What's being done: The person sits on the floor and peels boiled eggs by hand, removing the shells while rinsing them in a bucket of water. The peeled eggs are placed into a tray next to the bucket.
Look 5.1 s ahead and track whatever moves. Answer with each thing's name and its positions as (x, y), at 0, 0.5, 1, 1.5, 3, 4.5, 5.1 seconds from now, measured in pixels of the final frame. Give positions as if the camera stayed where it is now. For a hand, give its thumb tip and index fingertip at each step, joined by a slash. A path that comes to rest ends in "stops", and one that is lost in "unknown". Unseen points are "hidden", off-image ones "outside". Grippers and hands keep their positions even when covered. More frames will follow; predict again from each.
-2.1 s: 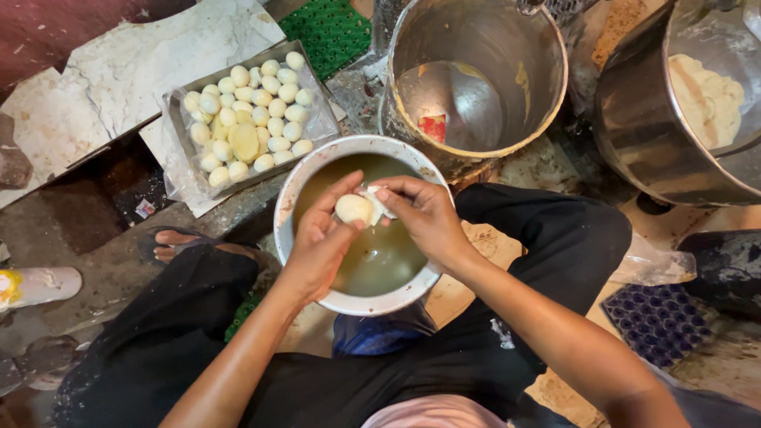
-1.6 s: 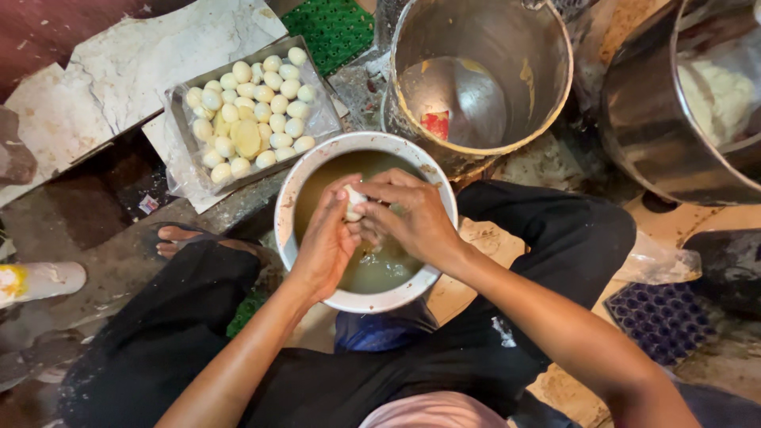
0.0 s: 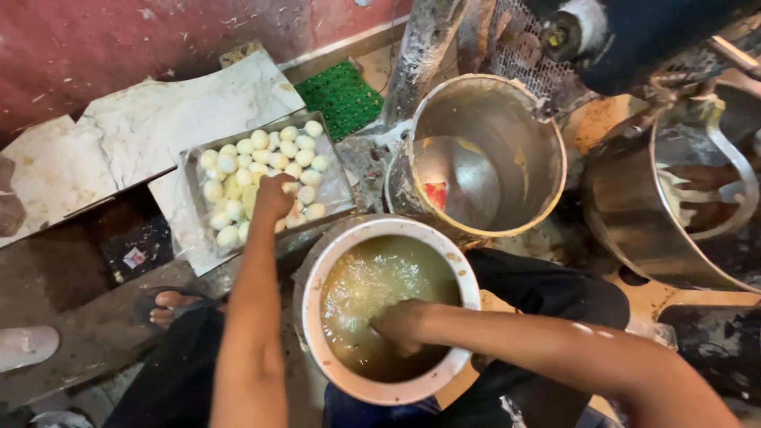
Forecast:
boiled egg: hidden (395, 363) (379, 324) (381, 273) (364, 274) hidden hidden
left hand: (304, 170)/(299, 164) (314, 188)/(316, 170) (373, 274)/(370, 246) (370, 277)/(381, 259) (365, 272)/(367, 253) (315, 167)/(316, 168) (361, 249)/(358, 232)
right hand: (390, 343)/(388, 338) (384, 364)/(371, 368) (380, 328)/(361, 314) (399, 278)/(387, 258) (391, 303)/(393, 255) (367, 318)/(350, 293) (381, 351)/(383, 347)

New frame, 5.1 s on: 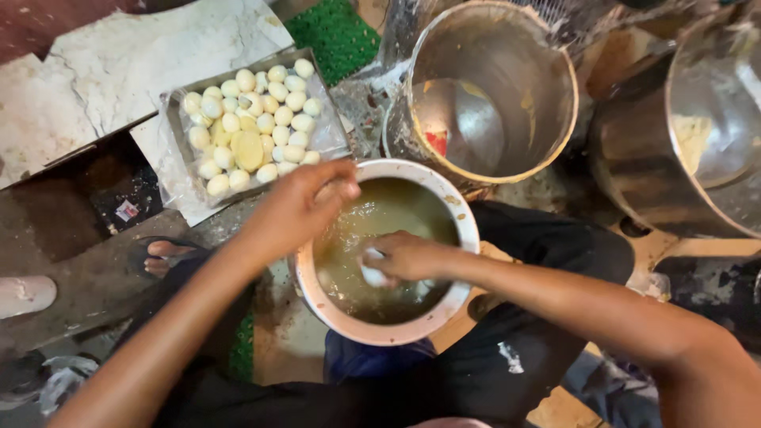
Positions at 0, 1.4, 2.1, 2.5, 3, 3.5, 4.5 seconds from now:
boiled egg: (376, 269) (376, 217) (372, 219) (370, 217) (386, 253) hidden hidden
left hand: (355, 193)/(352, 175) (381, 233)/(378, 194) (376, 236)/(372, 197) (373, 227)/(369, 199) (365, 282)/(374, 266) (362, 237)/(371, 210) (270, 75)/(240, 52)
right hand: (379, 297)/(380, 295) (387, 208)/(381, 202) (407, 214)/(402, 191) (409, 206)/(403, 192) (386, 220)/(386, 207) (382, 222)/(380, 208) (392, 283)/(384, 272)

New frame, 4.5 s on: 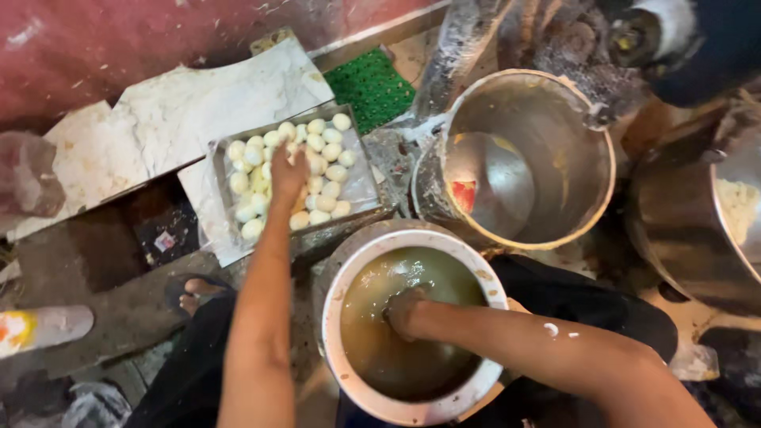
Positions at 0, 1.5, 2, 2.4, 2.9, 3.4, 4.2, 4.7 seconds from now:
boiled egg: hidden hidden (397, 292) (375, 329) hidden hidden (369, 279) (406, 281)
left hand: (311, 132)/(285, 110) (372, 299)/(400, 265) (386, 295)/(402, 267) (398, 295)/(406, 259) (362, 263)/(356, 236) (346, 253)/(340, 234) (366, 281)/(365, 246) (405, 295)/(408, 260)
right hand: (413, 336)/(405, 323) (379, 294)/(375, 285) (401, 316)/(395, 281) (369, 346)/(371, 342) (372, 361)/(368, 366) (365, 330)/(356, 316) (393, 283)/(386, 264) (422, 282)/(416, 260)

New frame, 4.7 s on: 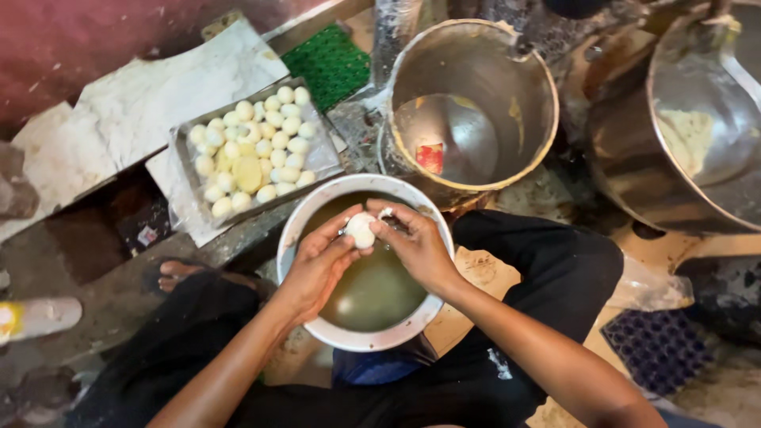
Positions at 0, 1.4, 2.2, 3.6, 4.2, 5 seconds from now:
left hand: (358, 241)/(362, 211) (342, 222)/(352, 217) (363, 287)/(359, 241) (301, 154)/(300, 127) (359, 261)/(365, 233) (334, 244)/(337, 218)
right hand: (375, 228)/(370, 210) (374, 240)/(365, 223) (372, 237)/(369, 232) (392, 333)/(389, 323) (344, 313)/(345, 304) (342, 280)/(338, 270)

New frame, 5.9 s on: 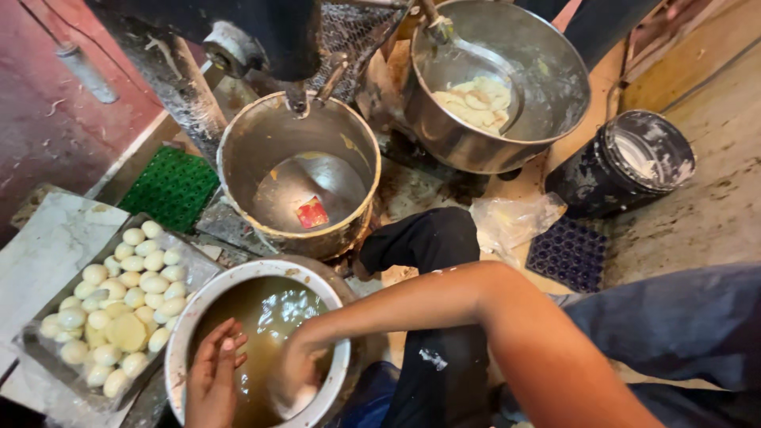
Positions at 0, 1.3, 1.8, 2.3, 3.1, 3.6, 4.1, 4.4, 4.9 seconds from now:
boiled egg: (298, 398) (257, 328) (269, 307) hidden hidden (79, 368) hidden hidden hidden
left hand: (228, 344)/(231, 324) (258, 332)/(252, 314) (275, 318)/(230, 301) (253, 318)/(244, 297) (245, 320)/(250, 339) (102, 350)/(78, 341) (69, 337)/(45, 322) (130, 335)/(113, 307) outside
right hand: (291, 409)/(298, 410) (275, 313)/(263, 301) (282, 311)/(264, 300) (289, 322)/(281, 310) (300, 258)/(304, 206) (332, 355)/(297, 355) (342, 363)/(335, 360) (333, 360)/(318, 358) (303, 318)/(281, 317)

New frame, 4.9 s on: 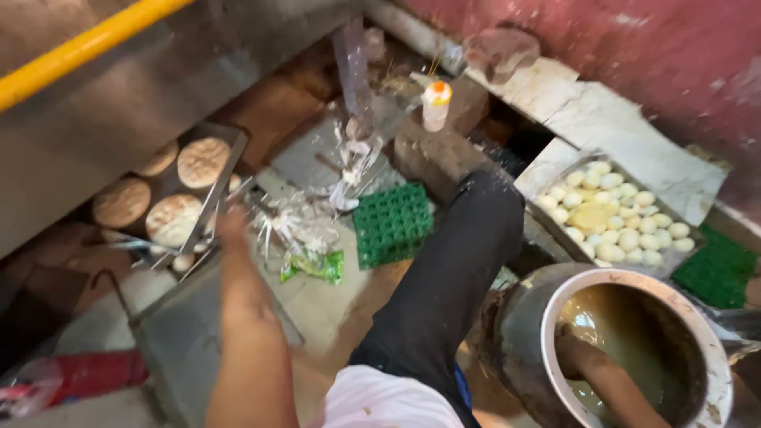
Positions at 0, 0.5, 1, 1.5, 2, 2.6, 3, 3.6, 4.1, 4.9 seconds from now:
boiled egg: hidden hidden hidden hidden hidden hidden (514, 376) (618, 340) (599, 322) (604, 312)
left hand: (234, 180)/(212, 189) (381, 126)/(380, 114) (551, 332)/(564, 334) (595, 309)/(640, 325) (581, 317)/(620, 332) (570, 314)/(606, 331) (615, 329)/(635, 328) (604, 324)/(594, 315) (603, 344)/(620, 325) (611, 331)/(616, 324)
right hand: (549, 351)/(550, 327) (532, 376)/(532, 366) (508, 381)/(512, 385) (534, 356)/(544, 328) (479, 343)/(478, 340) (496, 368)/(499, 364) (512, 362)/(500, 357) (610, 336)/(620, 327) (616, 347)/(637, 349) (604, 359)/(644, 346)

